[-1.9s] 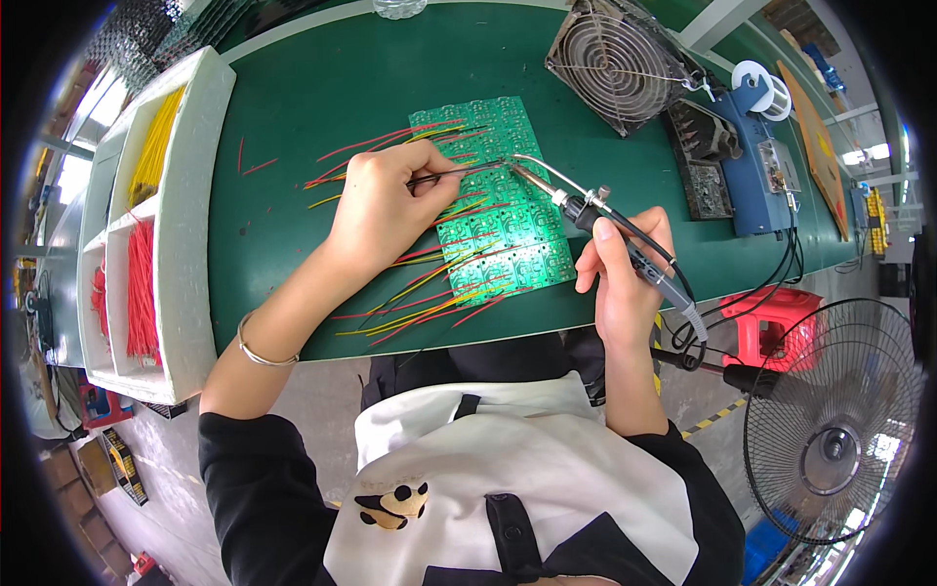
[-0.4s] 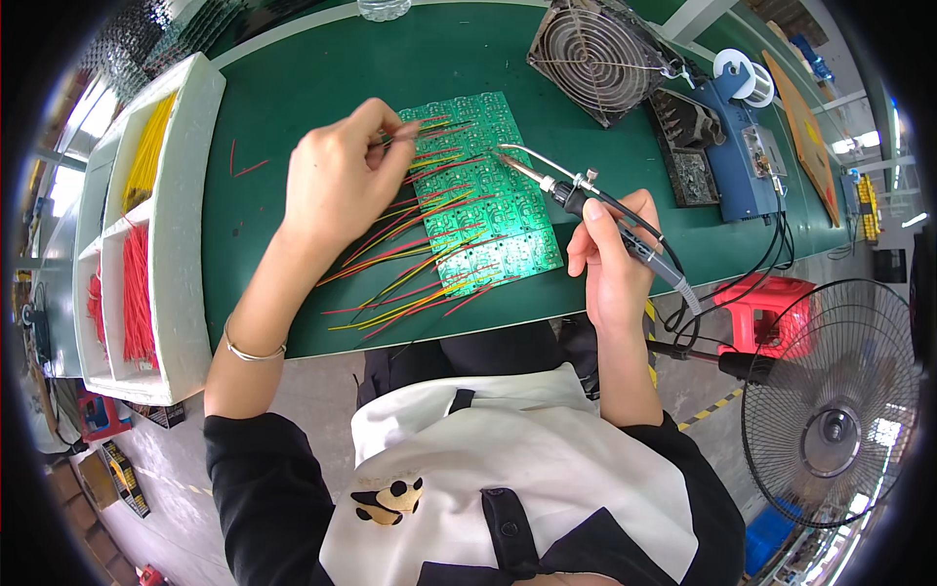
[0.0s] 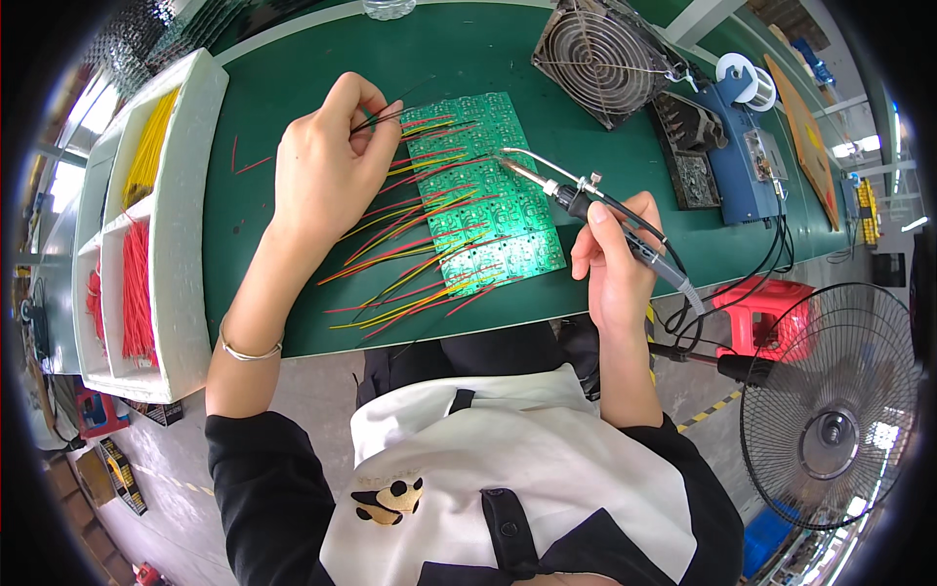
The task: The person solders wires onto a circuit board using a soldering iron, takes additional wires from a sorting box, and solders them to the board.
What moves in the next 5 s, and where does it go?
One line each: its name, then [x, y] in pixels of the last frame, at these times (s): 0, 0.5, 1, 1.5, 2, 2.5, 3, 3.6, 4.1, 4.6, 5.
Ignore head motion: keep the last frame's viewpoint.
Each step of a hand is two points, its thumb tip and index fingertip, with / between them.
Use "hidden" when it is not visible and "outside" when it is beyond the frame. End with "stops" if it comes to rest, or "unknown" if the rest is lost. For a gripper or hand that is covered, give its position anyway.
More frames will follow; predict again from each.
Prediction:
soldering iron with solder feed tube: [590, 211] [648, 202] [658, 195] [649, 187] [614, 195] [603, 200] [591, 205] [587, 207] [600, 203] [588, 202] [601, 200]
green circuit board panel: [482, 190] [482, 190] [482, 185] [472, 148] stops
bunch of black wires: [375, 120] [441, 194] [463, 191] [450, 174] stops
left hand: [392, 116]/[370, 119] [441, 191]/[439, 186] [445, 189]/[445, 186] [432, 164]/[432, 160] [436, 171]/[436, 166] stops
right hand: [596, 206]/[611, 221] [659, 198]/[663, 216] [663, 195]/[665, 207] [651, 187]/[654, 198] [615, 190]/[625, 203] [604, 200]/[618, 211] [591, 201]/[608, 213] [583, 203]/[602, 211] [601, 199]/[613, 213] [589, 199]/[607, 212] [602, 200]/[614, 211]

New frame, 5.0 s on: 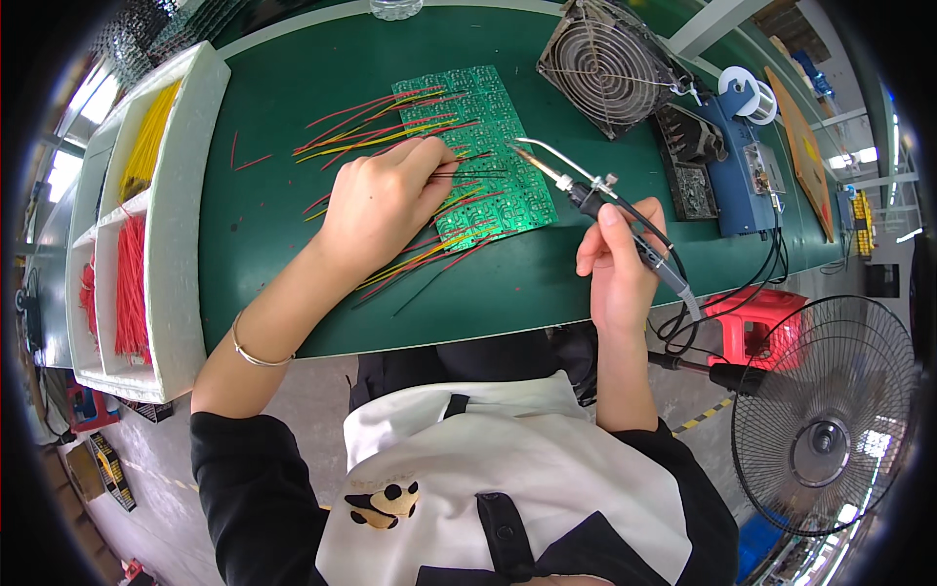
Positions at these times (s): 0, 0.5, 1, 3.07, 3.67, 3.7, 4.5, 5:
soldering iron with solder feed tube: [602, 209] [659, 205] [656, 201] hidden [612, 215] [613, 215] [594, 216] [647, 205]
green circuit board panel: [473, 155] [476, 153] [474, 127] stops
left hand: [440, 175]/[441, 165] [474, 239]/[443, 217] [466, 201]/[434, 177] [436, 168]/[426, 167] stops
right hand: [603, 209]/[614, 220] [663, 204]/[669, 217] [653, 202]/[659, 211] unknown

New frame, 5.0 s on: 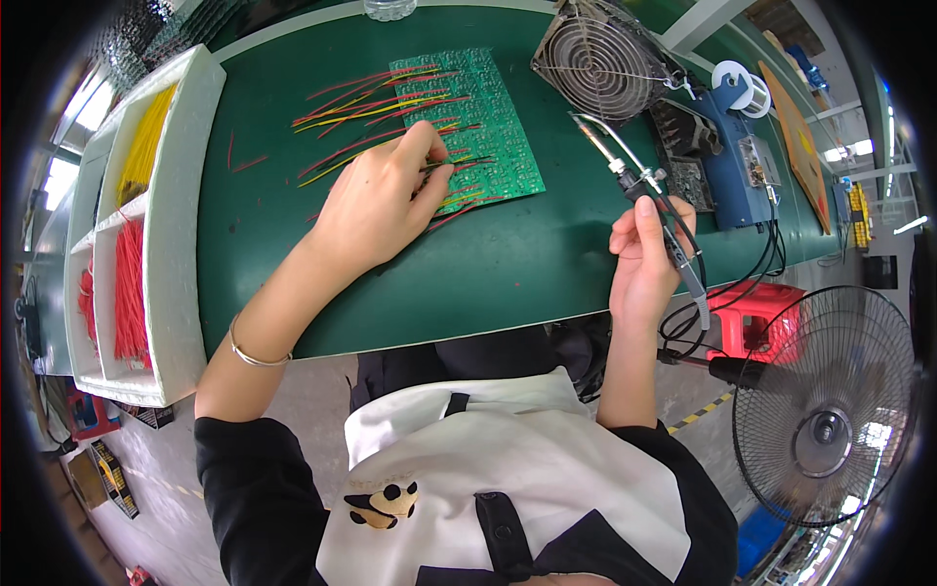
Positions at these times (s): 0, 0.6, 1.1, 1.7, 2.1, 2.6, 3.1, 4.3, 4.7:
soldering iron with solder feed tube: [644, 199] [650, 202] [635, 219] [628, 241] [612, 255] [597, 272] [586, 274] [584, 280] [583, 284]
bunch of black wires: [454, 163] hidden hidden [488, 202] [485, 203] [489, 202] [489, 202] hidden hidden
left hand: [437, 170]/[428, 163] [452, 206]/[454, 202] [448, 197]/[446, 194] [472, 210]/[459, 203] [463, 206]/[451, 203] stops
right hand: [645, 200]/[654, 207] [648, 199]/[657, 209] [636, 221]/[649, 228] [629, 241]/[643, 250] [615, 256]/[633, 266] [591, 275]/[619, 281] [578, 278]/[609, 281] [572, 285]/[606, 290] [572, 289]/[604, 294]

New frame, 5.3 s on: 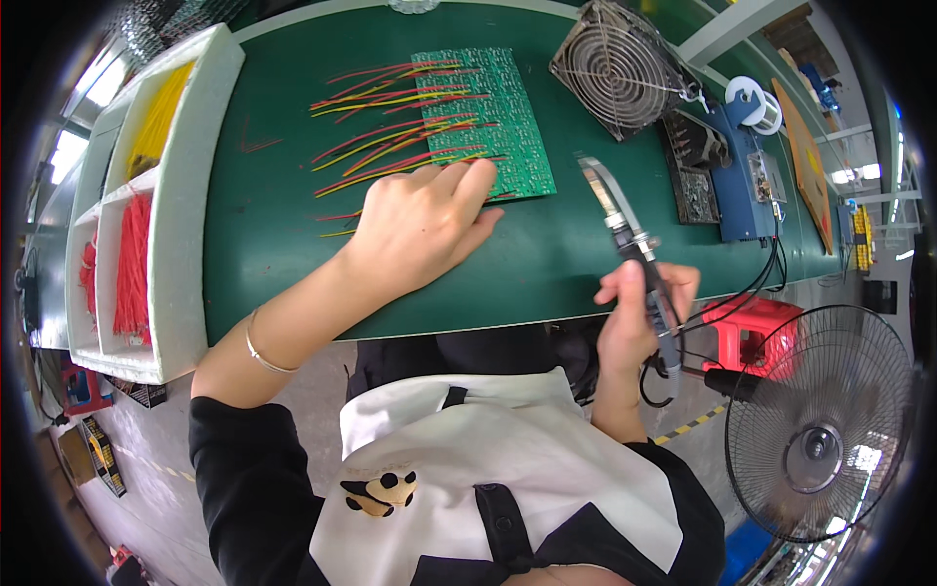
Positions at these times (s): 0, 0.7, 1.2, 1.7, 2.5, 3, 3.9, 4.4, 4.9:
soldering iron with solder feed tube: [635, 256] [675, 202] stops
small bunch of yellow wires: hidden hidden hidden hidden [93, 84] [105, 68] [153, 113] [145, 114] [162, 100]
left hand: [483, 211]/[474, 195] [502, 248]/[482, 225] [183, 95]/[169, 94] [155, 91]/[161, 95] [105, 86]/[106, 83] [107, 91]/[113, 80] [159, 106]/[157, 107] [157, 99]/[152, 108] [168, 96]/[161, 100]
right hand: [626, 265]/[654, 267] [679, 202]/[675, 211] stops

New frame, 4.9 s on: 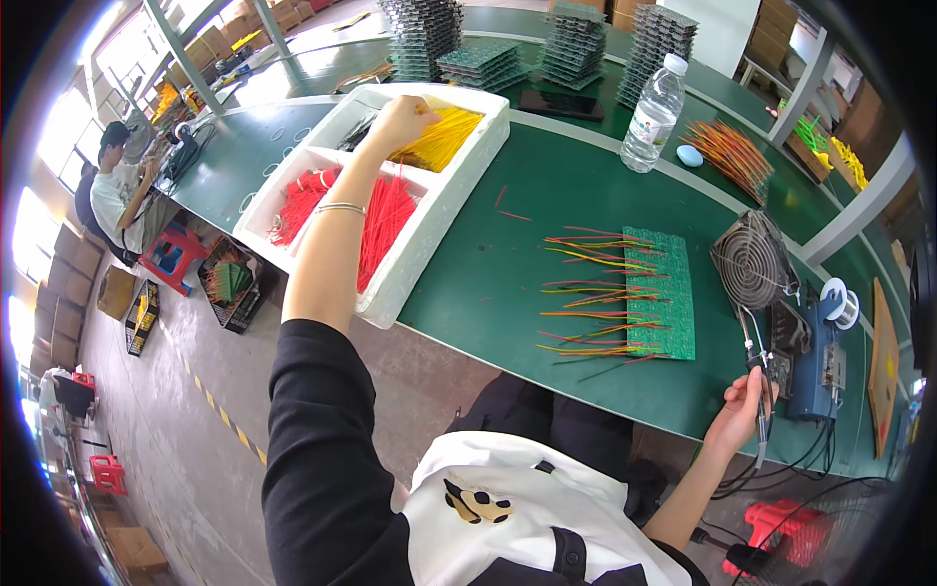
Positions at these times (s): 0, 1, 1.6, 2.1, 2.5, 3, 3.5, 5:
soldering iron with solder feed tube: [757, 369] [751, 368] [759, 343] [743, 328] [725, 330] [720, 331] hidden [750, 368]
small bunch of yellow wires: [430, 120] [670, 216] [629, 213] [618, 235] [621, 237] [623, 241] [626, 240] [611, 185]
left hand: [439, 121]/[427, 119] [657, 226]/[650, 221] [626, 227]/[618, 220] [626, 249]/[626, 243] [629, 251]/[629, 247] [627, 252]/[623, 248] [629, 252]/[626, 247] [608, 188]/[616, 186]
right hand: [760, 371]/[755, 380] [750, 361]/[749, 372] [760, 344]/[759, 355] [744, 325]/[744, 337] [728, 321]/[729, 334] [721, 323]/[724, 336] unknown

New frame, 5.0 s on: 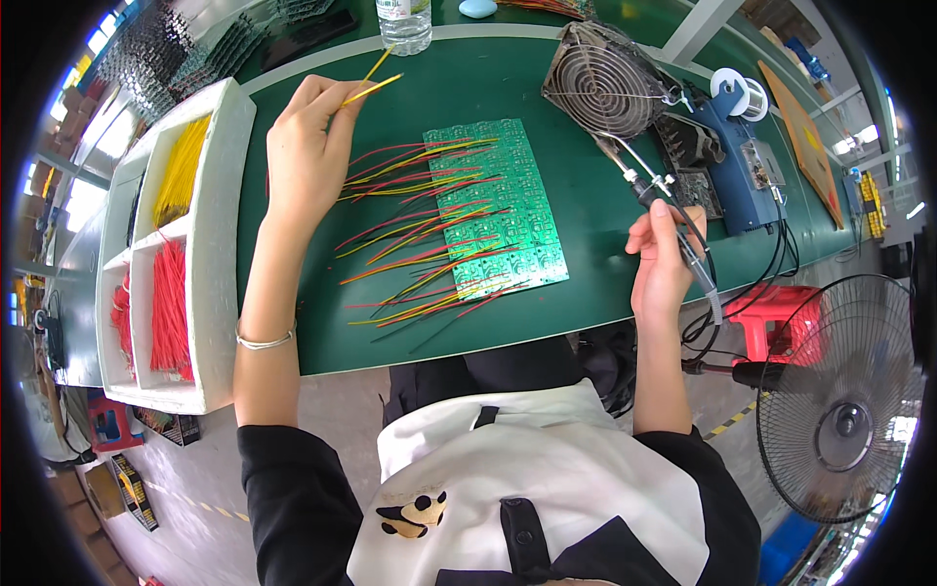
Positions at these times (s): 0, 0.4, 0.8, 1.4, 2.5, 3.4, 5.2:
soldering iron with solder feed tube: [659, 208] [654, 208] [629, 213] [613, 219] [603, 223] [599, 224] [592, 224]
small bunch of yellow wires: [362, 89] [431, 167] [467, 167] [451, 171] [447, 167] [458, 173] [460, 178]
left hand: [358, 96]/[370, 87] [405, 161]/[430, 155] [451, 175]/[451, 166] [448, 177]/[454, 166] [447, 177]/[449, 171] [447, 183]/[454, 166] [447, 178]/[458, 164]
right hand: [663, 203]/[668, 215] [654, 204]/[662, 215] [627, 211]/[640, 221] [612, 216]/[627, 226] [603, 220]/[619, 231] [597, 219]/[616, 231] [592, 220]/[613, 231]

